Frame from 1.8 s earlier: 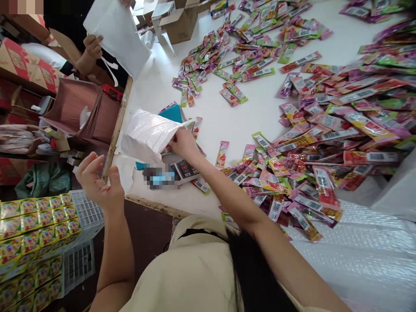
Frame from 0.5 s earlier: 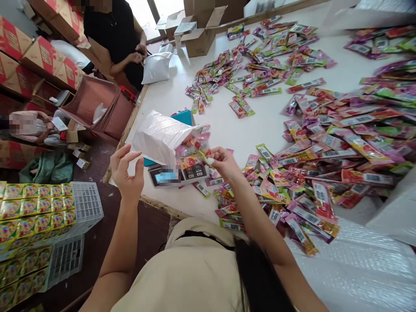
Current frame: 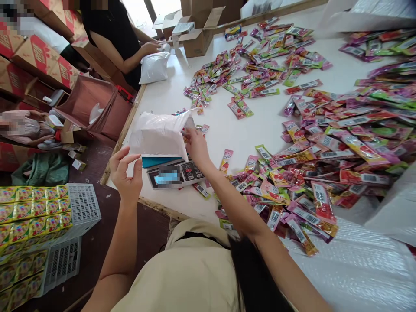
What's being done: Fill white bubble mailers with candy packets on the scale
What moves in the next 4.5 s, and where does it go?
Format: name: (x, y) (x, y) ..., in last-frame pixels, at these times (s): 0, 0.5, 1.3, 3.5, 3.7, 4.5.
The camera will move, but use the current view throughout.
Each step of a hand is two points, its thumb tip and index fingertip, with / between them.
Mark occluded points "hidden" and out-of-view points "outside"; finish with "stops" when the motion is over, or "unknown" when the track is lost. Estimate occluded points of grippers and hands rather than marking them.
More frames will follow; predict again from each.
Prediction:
white bubble mailer: (159, 135) (159, 135) (159, 135) (123, 104) (143, 76) (143, 76)
left hand: (141, 160)/(140, 155) (142, 159)/(142, 155) (186, 164)/(174, 143) (122, 107)/(128, 114) (176, 119)/(176, 118) (107, 143)/(129, 138)
right hand: (190, 142)/(183, 131) (248, 157)/(253, 151) (214, 150)/(209, 143) unknown

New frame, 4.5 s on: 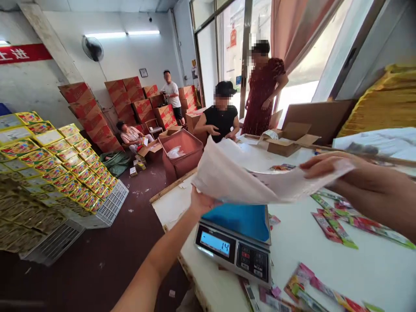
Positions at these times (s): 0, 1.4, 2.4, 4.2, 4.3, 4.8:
white bubble mailer: (254, 178) (240, 206) (249, 214) stops
orange and pink candy packet: hidden hidden hidden outside outside (324, 252)
left hand: (199, 177)/(215, 184) (215, 191)/(213, 186) (215, 193)/(211, 178) (246, 208)/(242, 203) (244, 208)/(241, 203) (232, 210)/(230, 206)

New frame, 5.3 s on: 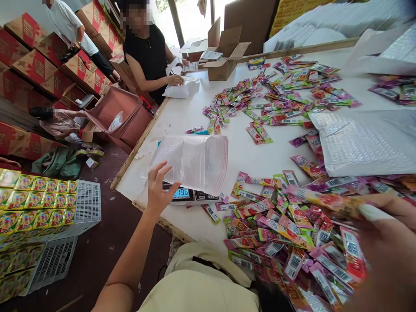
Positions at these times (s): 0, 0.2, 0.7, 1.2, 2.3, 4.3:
white bubble mailer: (190, 163) (190, 163) (190, 163) (190, 163) (159, 116) (177, 90)
white bubble mailer: (367, 141) (367, 141) (367, 141) (367, 141) (367, 141) (162, 161)
left hand: (179, 181)/(171, 166) (178, 180)/(172, 167) (98, 154)/(81, 146) (154, 170)/(144, 152) (175, 103)/(168, 114) (110, 143)/(101, 134)

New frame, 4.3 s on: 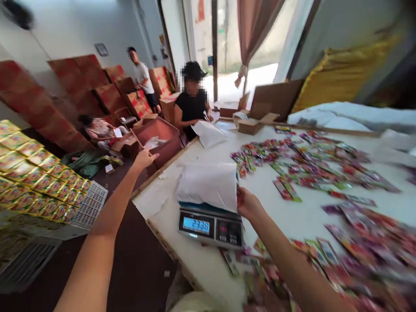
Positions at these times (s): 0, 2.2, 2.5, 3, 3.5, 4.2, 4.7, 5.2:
white bubble mailer: (208, 185) (231, 184) stops
orange candy packet with barcode: hidden hidden hidden hidden hidden (274, 209) (283, 220) hidden
right hand: (231, 184)/(233, 187) (223, 191)/(216, 185) (244, 195)/(238, 194) (303, 228)/(299, 224) (228, 191)/(220, 188) (284, 215)/(280, 202) (300, 228)/(293, 216) unknown

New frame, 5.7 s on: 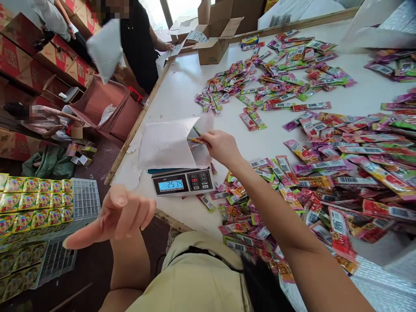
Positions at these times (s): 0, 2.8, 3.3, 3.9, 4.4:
pink and green candy packet: hidden (203, 144) (216, 144) hidden hidden
right hand: (207, 140)/(200, 141) (214, 145)/(212, 142) (231, 149)/(229, 146) (274, 193)/(267, 180) (211, 158)/(202, 152)

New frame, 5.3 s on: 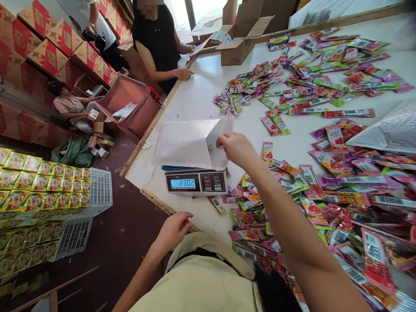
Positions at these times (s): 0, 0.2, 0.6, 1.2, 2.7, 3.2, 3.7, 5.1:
white bubble mailer: (389, 130) (389, 130) (389, 130) (389, 130) outside (290, 72) (179, 137) (188, 144)
purple and green candy packet: hidden hidden (224, 153) (302, 191) hidden hidden hidden hidden
left hand: (192, 223)/(194, 218) (195, 220)/(198, 215) (196, 220)/(198, 215) (211, 229)/(215, 223) (229, 108)/(226, 99) unknown
right hand: (223, 145)/(214, 146) (219, 151)/(208, 144) (242, 148)/(233, 151) (333, 206)/(323, 199) outside unknown

